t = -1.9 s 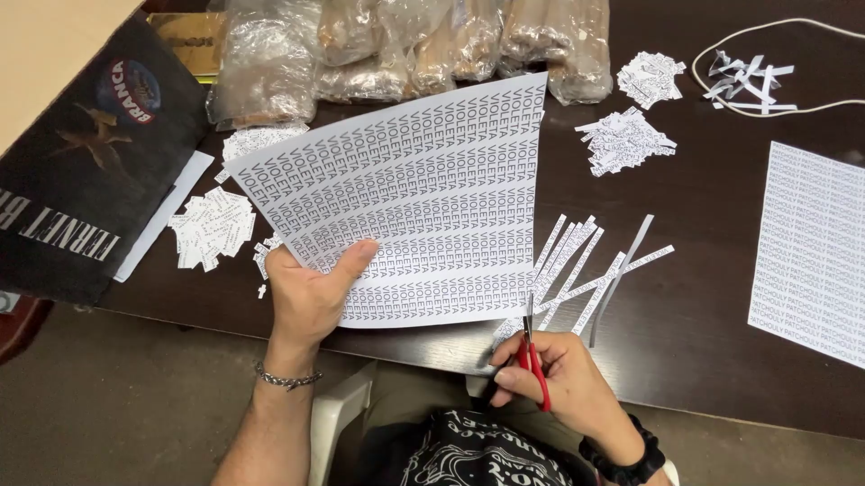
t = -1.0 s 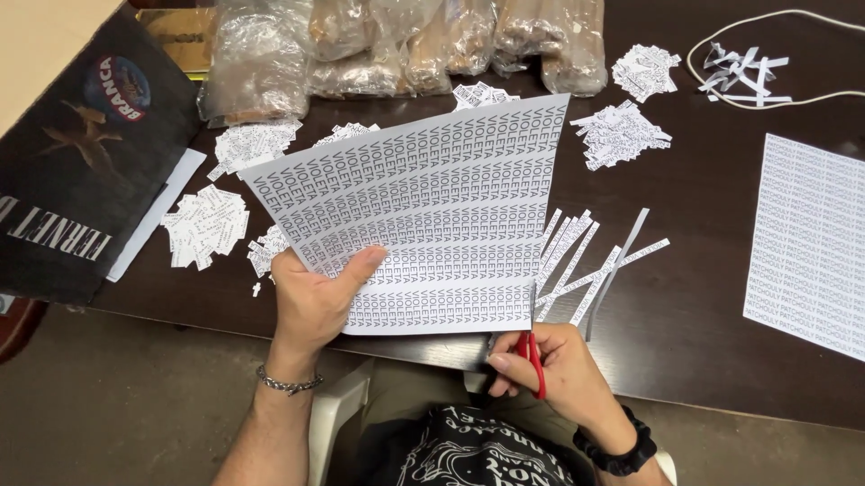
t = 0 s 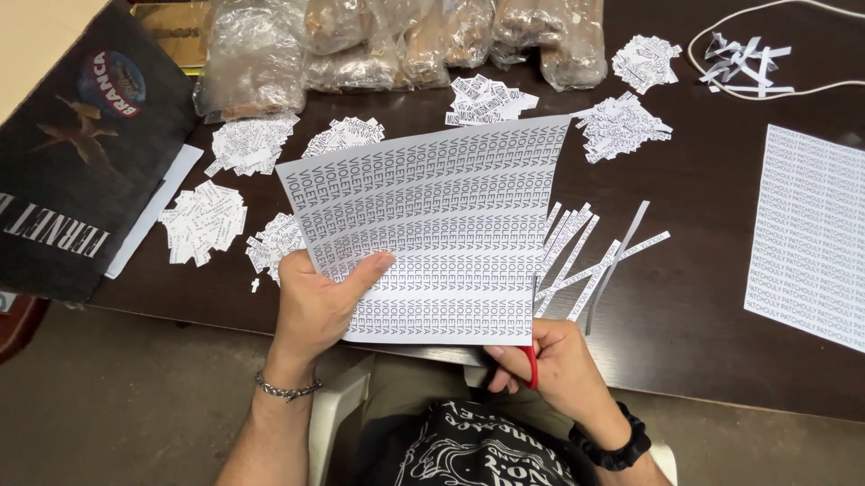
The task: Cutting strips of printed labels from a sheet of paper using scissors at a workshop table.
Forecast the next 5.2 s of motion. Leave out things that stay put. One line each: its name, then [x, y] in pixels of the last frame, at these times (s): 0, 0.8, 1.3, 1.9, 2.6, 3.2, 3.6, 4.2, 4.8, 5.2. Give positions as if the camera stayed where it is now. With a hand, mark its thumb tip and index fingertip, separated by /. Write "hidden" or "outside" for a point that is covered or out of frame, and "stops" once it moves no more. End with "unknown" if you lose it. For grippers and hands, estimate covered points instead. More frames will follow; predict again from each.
paper sheet printed with VIOLETA labels: [432, 235] [437, 251] [441, 268] [443, 281] [446, 287] [449, 290] [456, 303] [454, 311] [457, 312] [409, 232]
red-handled scissors: [532, 335] [536, 334] [542, 328] [548, 318] [551, 314] [551, 309] [556, 302] [561, 295] [566, 286] [580, 286]
left hand: [384, 263]/[314, 298] [390, 273]/[334, 309] [396, 282]/[387, 290] [402, 293]/[389, 306] [411, 290]/[408, 286] [415, 294]/[410, 299] [417, 297]/[412, 302] [408, 288]/[404, 283] [393, 280]/[389, 264] [370, 248]/[361, 224]
right hand: [488, 349]/[490, 364] [492, 349]/[489, 357] [484, 352]/[481, 329] [506, 338]/[516, 349] [498, 326]/[506, 328] [492, 314]/[500, 313] [503, 310]/[507, 308] [506, 306]/[515, 302] [508, 292]/[517, 287] [539, 300]/[527, 299]

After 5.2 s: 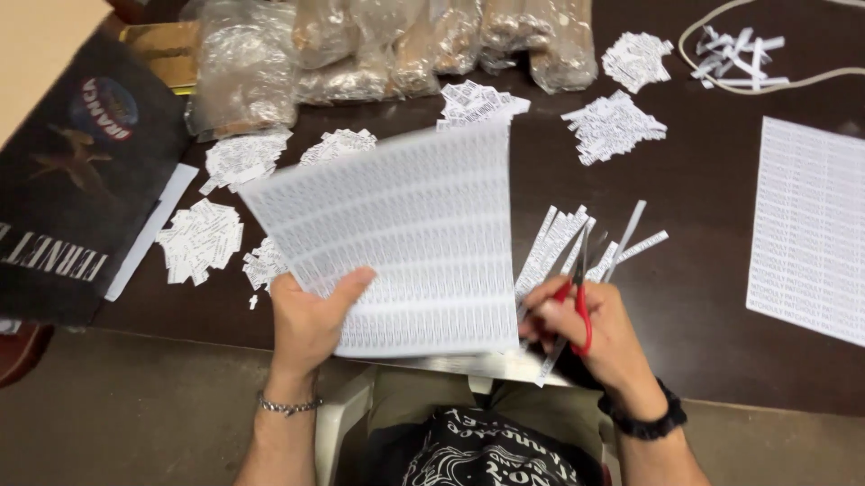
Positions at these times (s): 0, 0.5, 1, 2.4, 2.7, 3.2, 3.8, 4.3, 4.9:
paper sheet printed with VIOLETA labels: [403, 243] [389, 208] [392, 218] [400, 232] [401, 233] [415, 246] [425, 267] [430, 271] [432, 282]
red-handled scissors: [577, 290] [519, 345] [516, 344] [517, 343] [516, 342] [523, 341] [528, 339] stops
left hand: [365, 260]/[355, 237] [359, 243]/[349, 230] [363, 252]/[352, 267] [367, 264]/[356, 262] [371, 267]/[356, 283] [375, 274]/[368, 251] [380, 285]/[378, 260] [386, 291]/[385, 275] [391, 298]/[387, 264]
right hand: [537, 306]/[525, 304] [485, 377]/[484, 375] [483, 373]/[482, 372] [477, 367]/[481, 379] [474, 361]/[481, 382] [479, 359]/[482, 373] [481, 363]/[474, 360] [479, 363]/[469, 347] [487, 347]/[476, 339]

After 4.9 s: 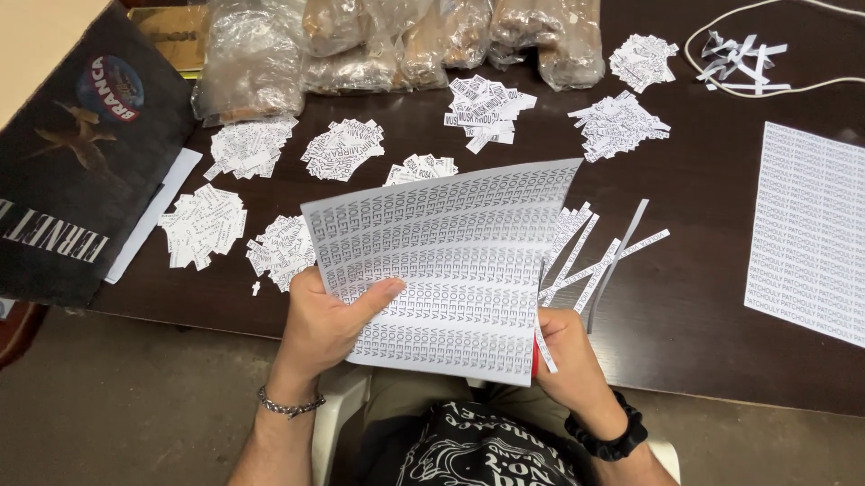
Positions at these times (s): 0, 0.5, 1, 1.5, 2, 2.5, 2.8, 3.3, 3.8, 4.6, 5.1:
paper sheet printed with VIOLETA labels: [438, 273] [444, 287] [451, 304] [456, 305] [460, 307] [465, 324] [465, 318] [442, 271] [412, 221] [417, 197] [409, 193]
red-handled scissors: [537, 329] [539, 318] [548, 312] [549, 311] [553, 309] [560, 300] [561, 300] [573, 257] [698, 100] [527, 327] [525, 323]
long paper label strip: hidden hidden hidden hidden [576, 365] [597, 368] [582, 351] [597, 309] [568, 217] [574, 228] [574, 228]
left hand: [397, 287]/[393, 254] [400, 297]/[401, 286] [407, 304]/[407, 273] [411, 307]/[409, 290] [421, 308]/[414, 308] [421, 313]/[411, 327] [426, 311]/[415, 327] [420, 275]/[410, 289] [389, 248]/[367, 279] [389, 231]/[382, 237] [381, 231]/[373, 228]
right hand: [490, 340]/[480, 331] [502, 330]/[505, 350] [508, 328]/[546, 348] [506, 327]/[521, 336] [507, 317]/[521, 330] [522, 309]/[534, 319] [514, 311]/[529, 315] [531, 267]/[532, 277] [700, 108]/[743, 54] [496, 354]/[495, 349] [491, 352]/[491, 344]

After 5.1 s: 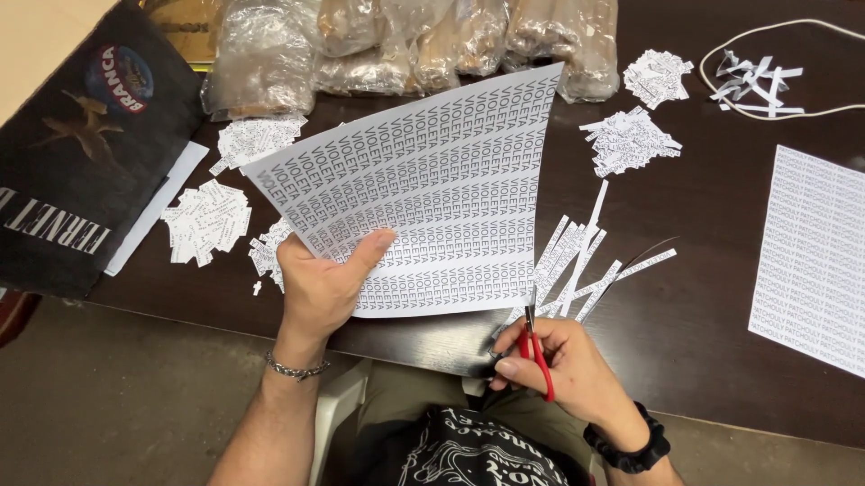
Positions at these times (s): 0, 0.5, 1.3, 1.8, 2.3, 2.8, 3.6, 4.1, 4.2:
paper sheet printed with VIOLETA labels: [422, 201] [420, 200] [418, 197] [431, 209] [433, 212] [443, 229] [450, 251] [454, 267] [454, 268]
left hand: [391, 238]/[383, 235] [391, 240]/[343, 289] [390, 233]/[380, 219] [395, 240]/[384, 218] [398, 240]/[389, 225] [408, 251]/[358, 286] [409, 267]/[356, 297] [412, 276]/[412, 255] [413, 278]/[411, 265]
right hand: [495, 364]/[494, 357] [492, 364]/[492, 356] [488, 355]/[492, 360] [488, 352]/[490, 364] [484, 348]/[490, 369] [490, 348]/[497, 367] [493, 348]/[488, 353] [486, 352]/[485, 329] [487, 349]/[484, 330]

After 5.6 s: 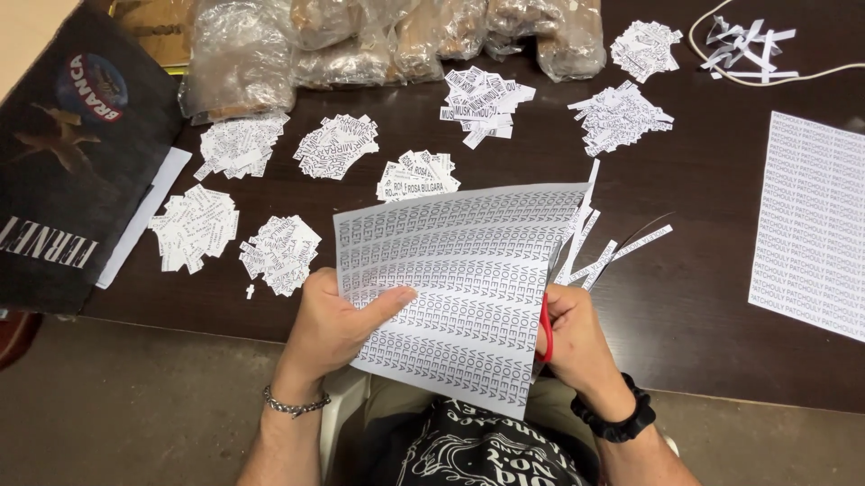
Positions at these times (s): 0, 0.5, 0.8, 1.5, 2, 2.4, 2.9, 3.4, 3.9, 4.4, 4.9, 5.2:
paper sheet printed with VIOLETA labels: [453, 294] [453, 291] [459, 304] [460, 317] [461, 315] [446, 289] [387, 183] [407, 208] [404, 207] [409, 204] [417, 208] [428, 220]
red-handled scissors: [545, 304] [548, 306] [555, 301] [559, 294] [557, 294] [578, 257] [523, 349] [520, 346] [518, 346] [518, 340] [518, 338] [524, 335]
left hand: [408, 291]/[407, 263] [417, 295]/[415, 279] [416, 302]/[413, 292] [420, 307]/[413, 316] [419, 305]/[411, 316] [417, 291]/[411, 294] [365, 223]/[356, 213] [382, 241]/[370, 257] [380, 242]/[368, 259] [380, 241]/[347, 290] [381, 242]/[368, 223] [392, 251]/[386, 231]
right hand: [495, 317]/[504, 316] [483, 317]/[496, 311] [499, 314]/[508, 307] [500, 304]/[511, 300] [490, 298]/[507, 290] [536, 254]/[541, 271] [490, 388]/[488, 378] [484, 375]/[487, 373] [481, 371]/[484, 372] [480, 363]/[487, 373] [478, 364]/[487, 376] [484, 356]/[491, 371]

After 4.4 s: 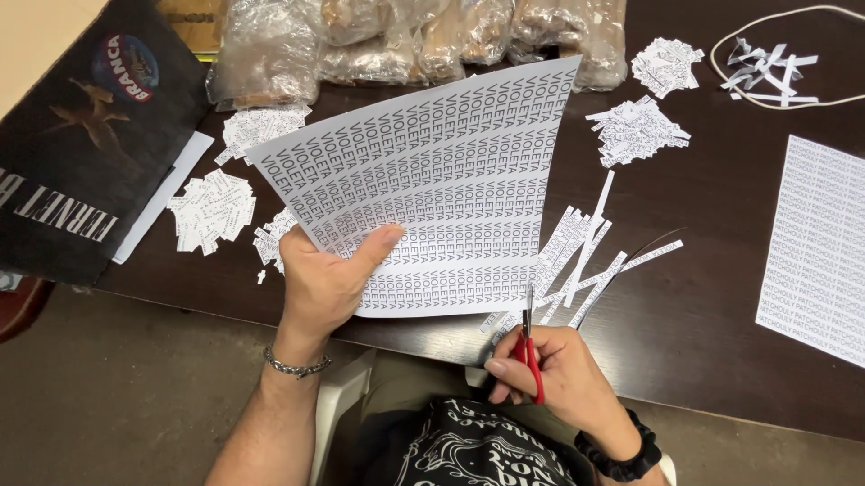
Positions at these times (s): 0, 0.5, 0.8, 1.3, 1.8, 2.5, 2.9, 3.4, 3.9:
paper sheet printed with VIOLETA labels: [430, 198] [438, 203] [448, 215] [453, 226] [457, 233] [462, 251] [466, 267] [465, 273] [466, 279]
red-handled scissors: [527, 342] [527, 340] [533, 336] [537, 336] [538, 335] [541, 334] [547, 331] [546, 328] [548, 321]
left hand: [399, 232]/[363, 278] [401, 233]/[389, 214] [411, 243]/[406, 223] [416, 251]/[413, 223] [419, 254]/[416, 241] [423, 268]/[422, 245] [427, 276]/[427, 250] [425, 278]/[428, 248] [428, 284]/[429, 255]
right hand: [487, 362]/[494, 373] [486, 363]/[494, 376] [492, 355]/[498, 370] [491, 349]/[496, 368] [492, 346]/[484, 353] [497, 351]/[493, 357] [491, 347]/[487, 325] [492, 341]/[488, 318] [495, 334]/[492, 311]

